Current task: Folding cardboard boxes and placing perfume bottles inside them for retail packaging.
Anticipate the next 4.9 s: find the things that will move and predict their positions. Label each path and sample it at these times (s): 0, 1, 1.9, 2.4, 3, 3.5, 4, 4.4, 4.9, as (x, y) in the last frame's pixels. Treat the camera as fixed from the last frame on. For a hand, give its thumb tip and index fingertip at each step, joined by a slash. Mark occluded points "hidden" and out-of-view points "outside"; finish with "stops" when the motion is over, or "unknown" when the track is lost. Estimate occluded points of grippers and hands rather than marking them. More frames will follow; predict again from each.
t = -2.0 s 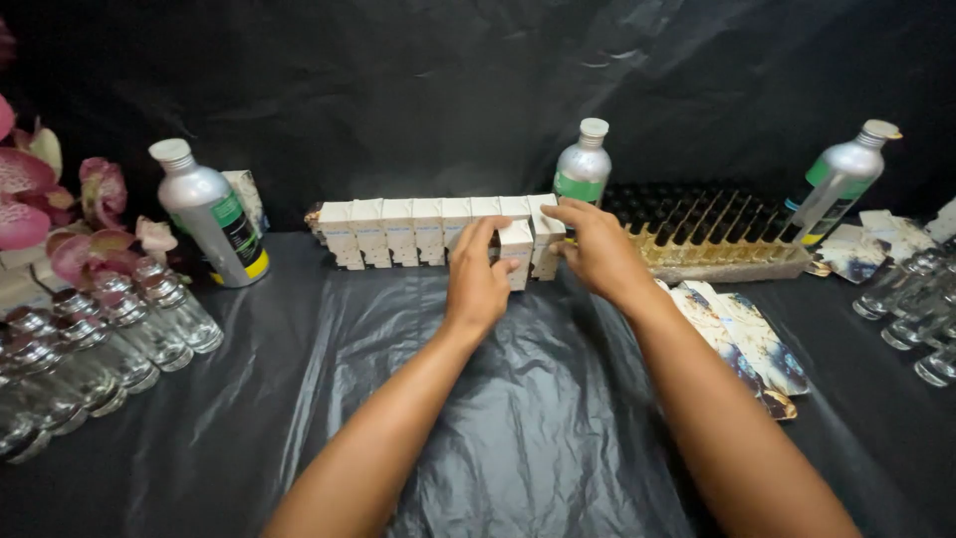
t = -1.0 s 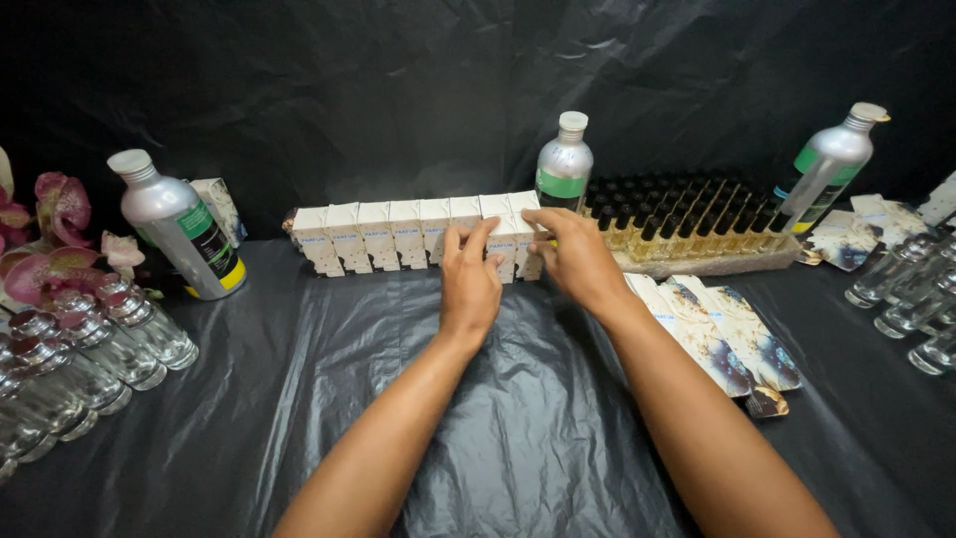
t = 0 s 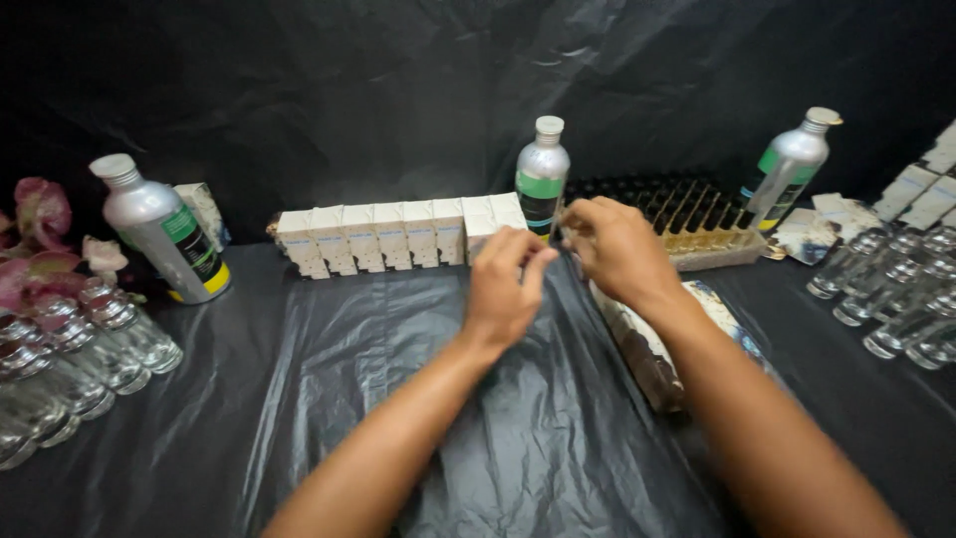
white and blue patterned folding perfume box: (723, 321) (713, 323) (719, 322) (749, 277) (472, 218) (385, 253) (375, 261) (370, 267) (404, 240)
left hand: (558, 250)/(547, 254) (669, 326)/(665, 323) (660, 327)/(661, 321) (773, 251)/(696, 237) (504, 239)/(463, 172) (432, 270)/(419, 194) (418, 291)/(425, 213) (414, 290)/(427, 211) (421, 254)/(393, 205)
right hand: (571, 243)/(565, 225) (705, 329)/(724, 315) (709, 325)/(727, 309) (731, 260)/(733, 235) (489, 298)/(460, 197) (413, 314)/(404, 222) (403, 323)/(383, 205) (402, 310)/(394, 189) (426, 253)/(427, 215)

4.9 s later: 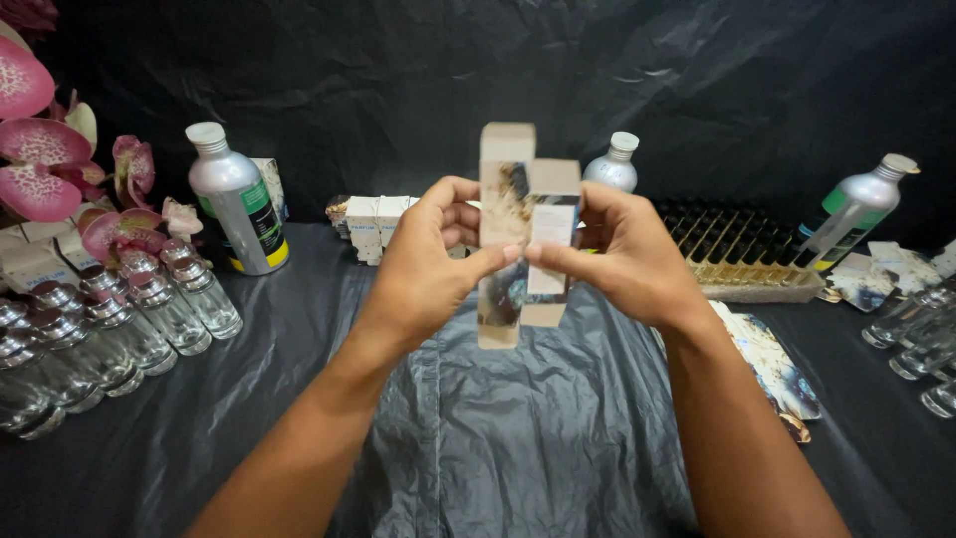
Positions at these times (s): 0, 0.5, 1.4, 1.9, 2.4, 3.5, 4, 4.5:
white and blue patterned folding perfume box: (526, 239) (520, 223) (525, 222) (514, 219) (524, 242) (525, 267) (547, 298) (555, 309)
left hand: (521, 255)/(496, 202) (501, 238)/(480, 252) (501, 219)/(495, 216) (507, 225)/(497, 224) (530, 235)/(522, 224) (534, 274)/(523, 221) (551, 316)/(545, 264) (564, 326)/(549, 278)
right hand: (528, 254)/(530, 216) (515, 236)/(565, 245) (549, 220)/(559, 224) (542, 228)/(558, 234) (552, 232)/(551, 235) (605, 168)/(575, 174) (574, 195)/(566, 203) (558, 230)/(547, 212)

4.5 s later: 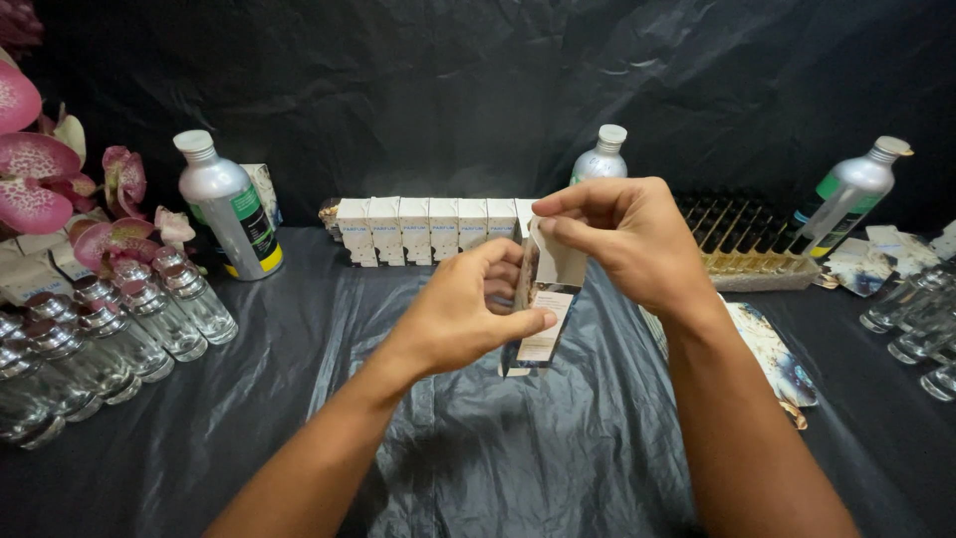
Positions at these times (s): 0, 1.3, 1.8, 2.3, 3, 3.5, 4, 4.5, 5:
white and blue patterned folding perfume box: (544, 303) (542, 307) (543, 307) (544, 307) (545, 309) (544, 308) (507, 252) (531, 308) (538, 313)
left hand: (553, 320)/(538, 273) (555, 322)/(536, 276) (556, 325)/(539, 277) (556, 326)/(539, 279) (553, 327)/(539, 277) (550, 330)/(535, 279) (509, 258)/(470, 207) (535, 354)/(531, 245) (558, 346)/(552, 288)
right hand: (544, 225)/(533, 207) (541, 229)/(532, 210) (534, 232)/(531, 211) (555, 230)/(538, 210) (560, 243)/(526, 213) (561, 242)/(539, 206) (532, 303)/(521, 223) (536, 344)/(517, 253) (566, 198)/(549, 219)

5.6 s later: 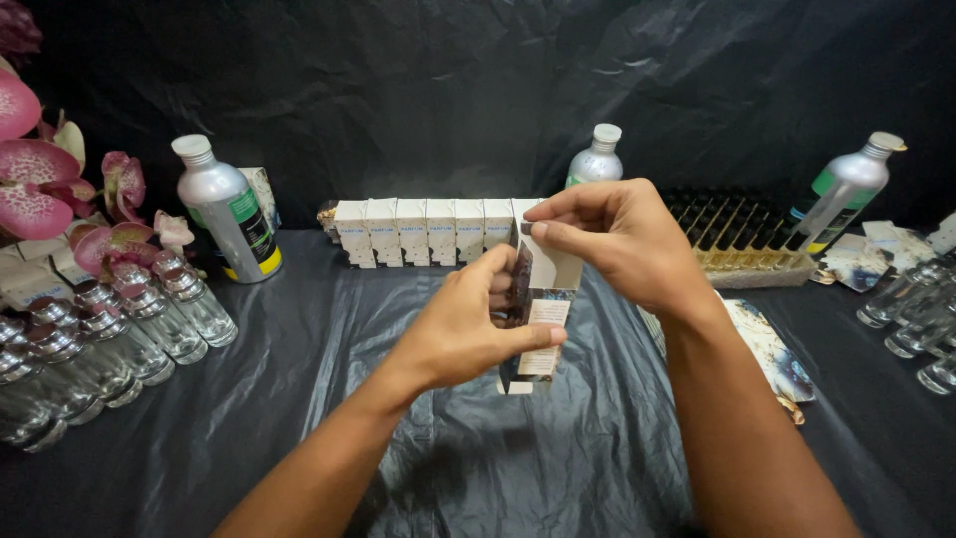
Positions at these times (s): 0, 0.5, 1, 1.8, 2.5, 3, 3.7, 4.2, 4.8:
white and blue patterned folding perfume box: (539, 314) (538, 314) (536, 314) (538, 314) (536, 315) (539, 315) (526, 274) (532, 275) (538, 291)
left hand: (564, 334)/(535, 286) (564, 337)/(535, 288) (557, 334)/(534, 285) (565, 337)/(538, 287) (561, 341)/(541, 290) (560, 338)/(541, 287) (546, 293)/(493, 210) (551, 301)/(509, 206) (555, 303)/(544, 232)
right hand: (532, 235)/(526, 215) (525, 239)/(524, 222) (551, 238)/(531, 218) (541, 242)/(527, 221) (555, 242)/(532, 223) (532, 252)/(528, 225) (562, 228)/(559, 201) (566, 215)/(543, 178) (552, 235)/(568, 152)

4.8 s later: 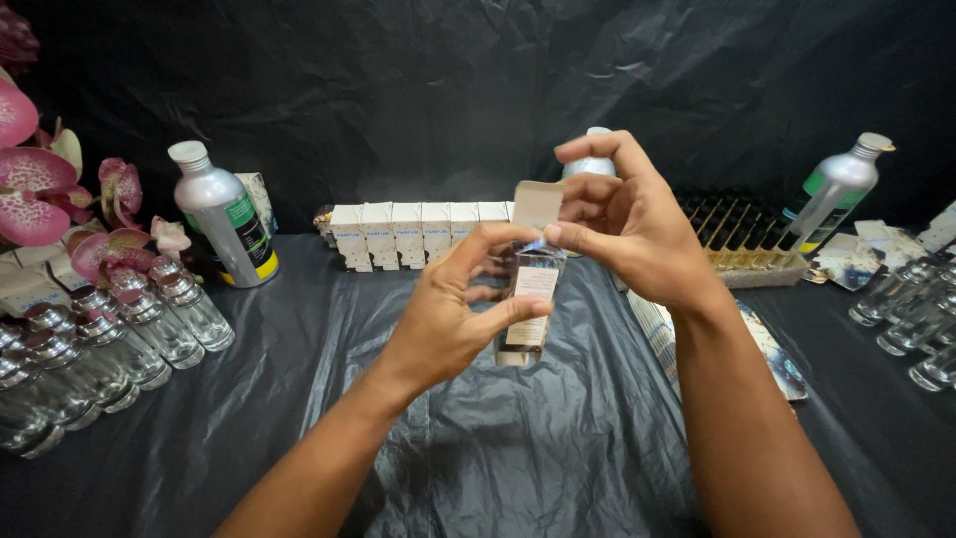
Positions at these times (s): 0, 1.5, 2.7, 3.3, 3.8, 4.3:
white and blue patterned folding perfume box: (530, 291) (509, 281) (626, 307) (636, 299) (625, 299) (529, 332)
small yellow perfume bottle with black cap: hidden hidden hidden (669, 256) (700, 212) (547, 286)
left hand: (547, 303)/(535, 233) (522, 273)/(474, 229) (629, 331)/(611, 293) (639, 324)/(622, 290) (630, 324)/(613, 293) (532, 353)/(519, 314)
right hand: (544, 237)/(559, 155) (535, 308)/(530, 231) (664, 243)/(663, 227) (669, 246)/(656, 240) (712, 197)/(712, 185) (565, 266)/(556, 258)

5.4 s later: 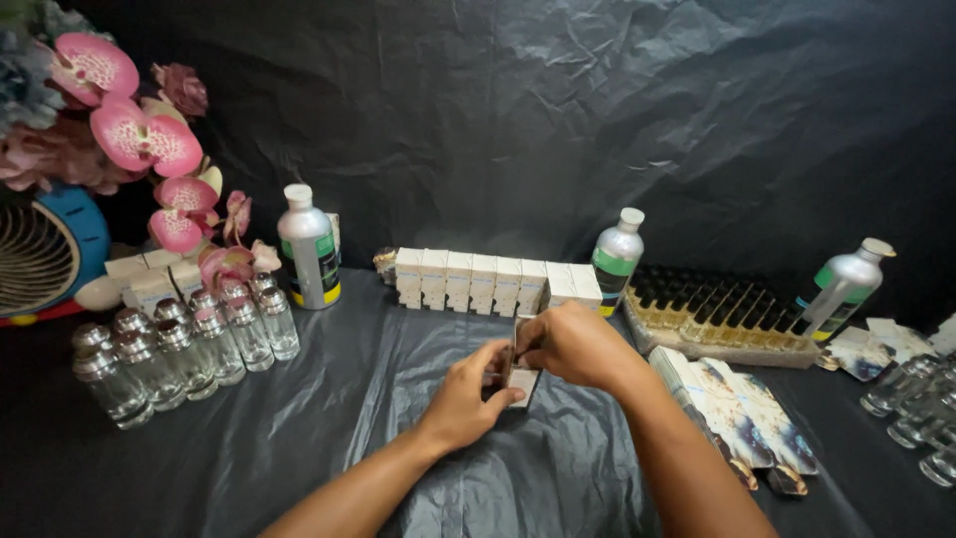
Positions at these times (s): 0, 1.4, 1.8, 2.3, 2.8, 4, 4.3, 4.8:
white and blue patterned folding perfume box: (521, 377) (530, 371) (526, 374) (525, 371) (527, 370) (542, 302) stops
left hand: (525, 390)/(519, 349) (530, 382)/(533, 353) (528, 379)/(524, 351) (527, 377)/(520, 350) (546, 405)/(524, 337) (538, 307)/(541, 277) (544, 312)/(543, 279) (551, 313)/(544, 278)
right hand: (529, 362)/(522, 359) (563, 346)/(561, 315) (538, 342)/(532, 337) (538, 364)/(537, 357) (525, 374)/(541, 347) (577, 303)/(576, 289) (577, 300)/(576, 285) (575, 307)/(590, 277)

